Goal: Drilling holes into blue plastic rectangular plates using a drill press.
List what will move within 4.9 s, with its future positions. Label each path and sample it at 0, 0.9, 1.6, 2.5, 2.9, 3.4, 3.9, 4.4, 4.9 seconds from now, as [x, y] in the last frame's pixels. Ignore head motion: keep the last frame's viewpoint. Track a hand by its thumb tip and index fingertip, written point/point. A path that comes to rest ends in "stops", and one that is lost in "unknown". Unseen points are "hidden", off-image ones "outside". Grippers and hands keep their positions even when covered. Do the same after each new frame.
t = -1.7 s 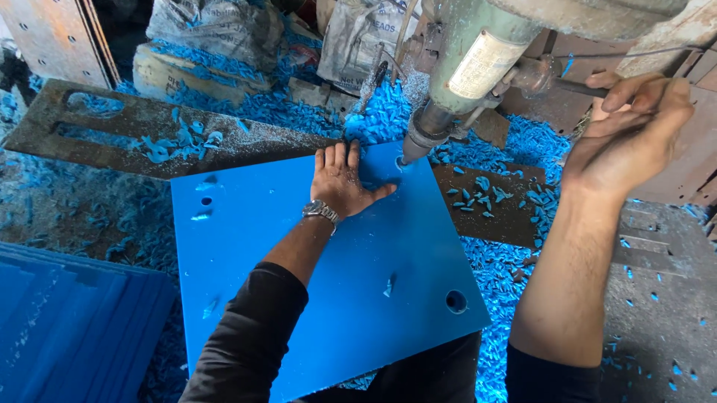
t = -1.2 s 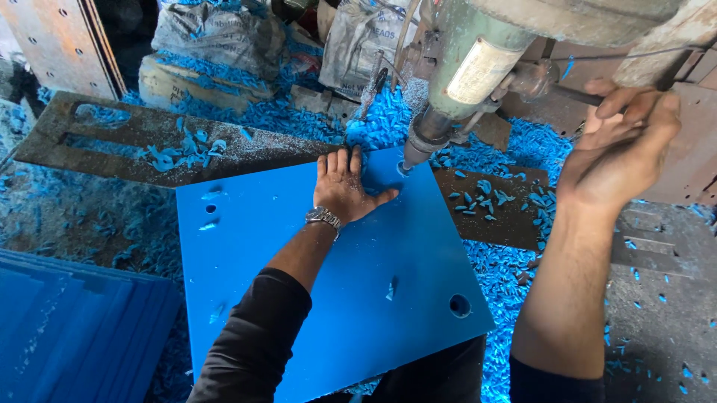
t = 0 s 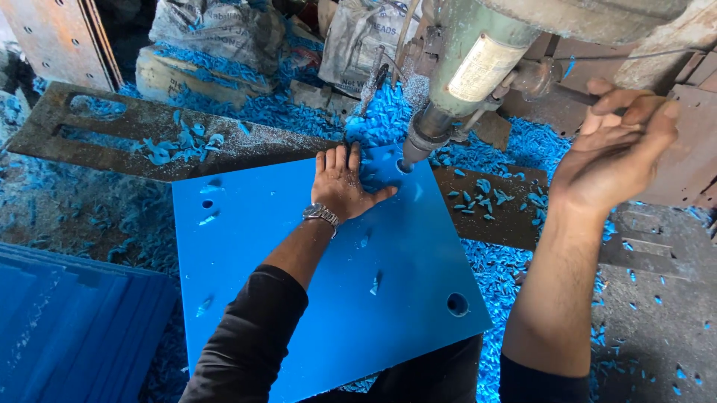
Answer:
blue plastic plate with corner holes: [327, 271] [329, 271] [329, 270] [327, 272] [328, 271] [328, 272] [332, 270] [333, 274] [329, 328]
metal drill press feed handle: [569, 93] [568, 99] [568, 88] [555, 99] [563, 99] [558, 98] [560, 94] [547, 85] [538, 106]
left hand: [394, 194]/[351, 142] [396, 193]/[353, 141] [394, 194]/[352, 141] [395, 195]/[352, 144] [397, 197]/[356, 143] [395, 195]/[351, 142] [395, 195]/[352, 142] [399, 199]/[356, 147] [409, 257]/[370, 193]
right hand: [675, 118]/[623, 139] [670, 124]/[614, 155] [671, 127]/[622, 144] [640, 142]/[606, 159] [629, 139]/[621, 146] [635, 137]/[615, 143] [646, 133]/[613, 145] [561, 70]/[538, 84] [438, 233]/[444, 222]

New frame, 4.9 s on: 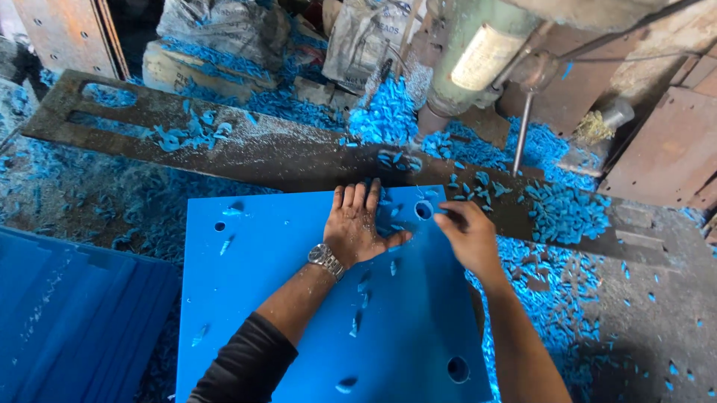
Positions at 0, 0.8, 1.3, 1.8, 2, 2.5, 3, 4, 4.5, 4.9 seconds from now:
blue plastic plate with corner holes: [330, 305] [332, 322] [329, 320] stops
left hand: [409, 239]/[373, 177] [418, 258]/[382, 193] [419, 259]/[383, 195] [418, 260]/[384, 195] [418, 259]/[383, 194] [417, 259]/[385, 195] [417, 258]/[384, 196] [417, 259]/[384, 197] [417, 259]/[385, 198] [419, 265]/[384, 198]
right hand: [437, 217]/[442, 207] [437, 222]/[434, 218] [439, 229]/[432, 224] [426, 218]/[449, 224] [431, 214]/[447, 223] [427, 215]/[438, 217] [435, 221]/[439, 217] [415, 234]/[423, 230] [411, 242]/[415, 229] [431, 266]/[433, 265]

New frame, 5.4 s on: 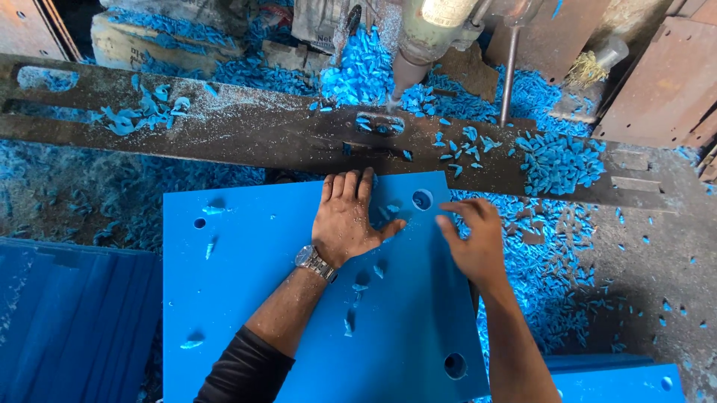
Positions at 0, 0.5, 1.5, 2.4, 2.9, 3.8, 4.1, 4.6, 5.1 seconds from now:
blue plastic plate with corner holes: [317, 297] [314, 296] [332, 287] [306, 289] [329, 276] [338, 240] stops
left hand: [403, 226]/[365, 168] [401, 222]/[363, 166] outside/[292, 393] [156, 276]/[149, 251] [203, 222]/[198, 198] [359, 142]/[328, 103] [371, 141]/[335, 103] [369, 140]/[341, 100] [386, 155]/[344, 98]
right hand: [443, 217]/[450, 204] [413, 210]/[419, 204] [413, 213]/[423, 198] [429, 372]/[441, 323] [450, 354]/[443, 336] [434, 360]/[449, 327] [456, 344]/[446, 335] [569, 182]/[591, 160] unknown

